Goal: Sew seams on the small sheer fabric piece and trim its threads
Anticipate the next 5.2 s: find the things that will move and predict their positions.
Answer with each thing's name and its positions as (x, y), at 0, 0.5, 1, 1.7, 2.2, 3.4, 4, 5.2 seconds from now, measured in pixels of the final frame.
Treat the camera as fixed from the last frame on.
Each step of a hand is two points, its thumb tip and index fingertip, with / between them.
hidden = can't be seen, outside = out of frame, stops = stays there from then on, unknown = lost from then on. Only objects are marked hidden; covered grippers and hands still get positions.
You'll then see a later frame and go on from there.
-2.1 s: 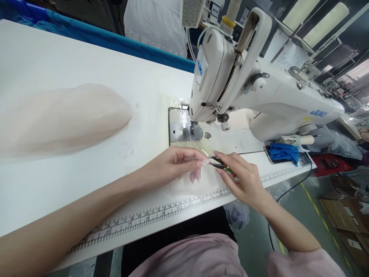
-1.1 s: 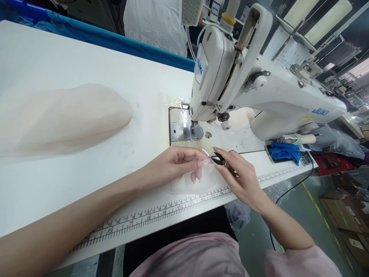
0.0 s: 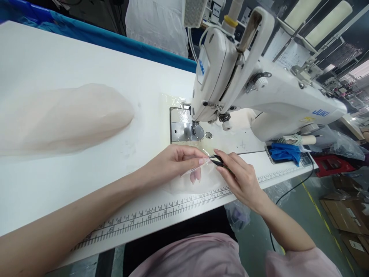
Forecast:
green and black thread snips: (221, 162) (223, 164) (222, 164) (221, 163) (228, 163) (223, 165) (222, 165) (229, 166)
right hand: (221, 170)/(214, 151) (220, 169)/(213, 151) (220, 170)/(213, 152) (219, 170)/(212, 152) (212, 164)/(216, 160) (218, 168)/(213, 152) (217, 169)/(212, 151) (212, 168)/(216, 164)

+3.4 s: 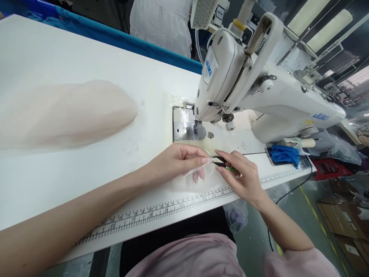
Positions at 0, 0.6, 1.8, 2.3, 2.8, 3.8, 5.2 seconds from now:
small sheer fabric piece: (198, 175) (198, 175) (199, 174) (199, 174) (202, 174) (212, 171) (215, 167)
green and black thread snips: (225, 165) (224, 164) (232, 166) (229, 165) (234, 162) (235, 158) (242, 154)
left hand: (213, 160)/(213, 167) (213, 160)/(214, 168) (213, 161)/(212, 168) (214, 160)/(211, 169) (213, 165)/(212, 169) (212, 166)/(211, 160) (214, 170)/(211, 166)
right hand: (220, 168)/(216, 151) (219, 168)/(214, 151) (215, 167)/(219, 163) (214, 166)/(216, 167) (220, 160)/(223, 161) (218, 161)/(223, 163) (229, 153)/(228, 163)

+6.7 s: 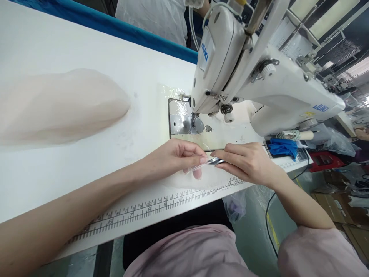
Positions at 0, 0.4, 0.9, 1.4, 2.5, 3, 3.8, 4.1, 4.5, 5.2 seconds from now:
small sheer fabric piece: (197, 173) (197, 174) (197, 174) (199, 172) (208, 170) (210, 170) (204, 169) (204, 170) (202, 170) (208, 164)
green and black thread snips: (219, 161) (218, 162) (217, 162) (232, 156) (233, 169) (235, 172) (224, 176) (220, 161) (218, 171) (231, 148)
left hand: (211, 160)/(208, 168) (210, 161)/(208, 168) (210, 160)/(208, 170) (212, 160)/(209, 166) (204, 160)/(204, 164) (201, 160)/(206, 168) (201, 159)/(203, 166) (203, 159)/(204, 166) (204, 160)/(203, 164) (211, 160)/(211, 163)
right hand: (219, 167)/(214, 156) (218, 167)/(213, 155) (217, 168)/(212, 157) (221, 162)/(216, 150) (224, 162)/(217, 165) (225, 165)/(220, 167) (215, 169)/(211, 169) (214, 169)/(215, 151) (209, 171)/(210, 157) (219, 146)/(218, 157)

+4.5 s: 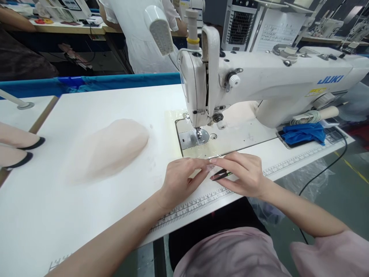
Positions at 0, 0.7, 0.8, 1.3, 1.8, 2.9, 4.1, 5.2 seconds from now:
small sheer fabric piece: (208, 176) (213, 170) (213, 169) (214, 169) (213, 168) (208, 171) (207, 172) (210, 171)
green and black thread snips: (222, 174) (230, 150) (231, 148) (233, 147) (234, 150) (226, 152) (227, 152) (228, 147)
left hand: (208, 166)/(207, 171) (216, 165)/(216, 167) (216, 165)/(216, 167) (215, 163)/(216, 165) (214, 163)/(217, 158) (211, 158)/(216, 153) (212, 157)/(216, 158) (214, 160)/(215, 165)
right hand: (216, 175)/(212, 163) (216, 152)/(221, 162) (218, 151)/(221, 160) (217, 151)/(221, 155) (218, 154)/(222, 160) (222, 156)/(217, 141) (220, 156)/(212, 145) (215, 150)/(220, 155)

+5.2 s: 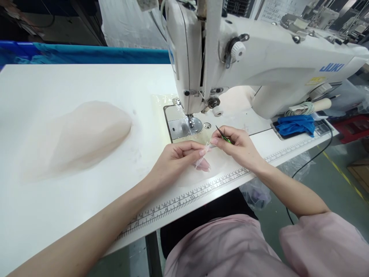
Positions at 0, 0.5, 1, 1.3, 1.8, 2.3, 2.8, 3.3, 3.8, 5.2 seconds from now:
small sheer fabric piece: (204, 163) (204, 163) (203, 164) (204, 162) (205, 162) (204, 162) (212, 155) stops
green and black thread snips: (224, 137) (228, 134) (233, 130) (230, 134) (233, 131) (234, 142) (237, 133) (244, 135) (246, 132) (237, 133)
left hand: (209, 151)/(210, 157) (209, 153)/(210, 158) (209, 151)/(210, 160) (209, 151)/(210, 160) (208, 154)/(212, 154) (208, 152)/(212, 153) (209, 158)/(212, 151) (210, 160)/(212, 152) (210, 158)/(212, 161) (209, 155)/(209, 164)
right hand: (210, 140)/(215, 145) (213, 136)/(219, 142) (221, 133)/(225, 138) (216, 139)/(218, 138) (216, 135)/(220, 137) (219, 147)/(217, 134) (222, 137)/(221, 129) (226, 139)/(226, 130) (227, 135)/(228, 128) (224, 132)/(222, 126)

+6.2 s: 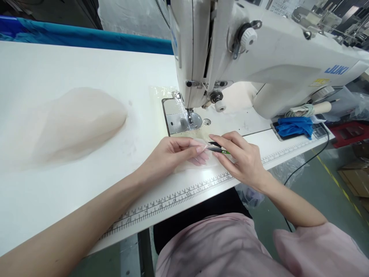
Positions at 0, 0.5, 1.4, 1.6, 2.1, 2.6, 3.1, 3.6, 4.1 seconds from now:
small sheer fabric piece: (201, 159) (201, 160) (200, 159) (200, 159) (200, 158) (200, 159) (202, 158) (213, 153) (205, 156)
green and black thread snips: (220, 148) (220, 148) (219, 148) (219, 148) (219, 148) (218, 147) (217, 146) (231, 132) (229, 143)
left hand: (208, 148)/(212, 152) (207, 148)/(210, 153) (207, 148)/(211, 154) (207, 148)/(210, 154) (208, 147)/(209, 155) (207, 147)/(208, 157) (208, 147)/(211, 153) (206, 152)/(211, 147) (210, 155)/(207, 163)
right hand: (217, 154)/(211, 137) (217, 152)/(211, 138) (217, 152)/(211, 137) (217, 151)/(211, 138) (217, 151)/(211, 138) (217, 151)/(210, 138) (218, 149)/(210, 141) (217, 139)/(209, 134) (208, 152)/(204, 135)

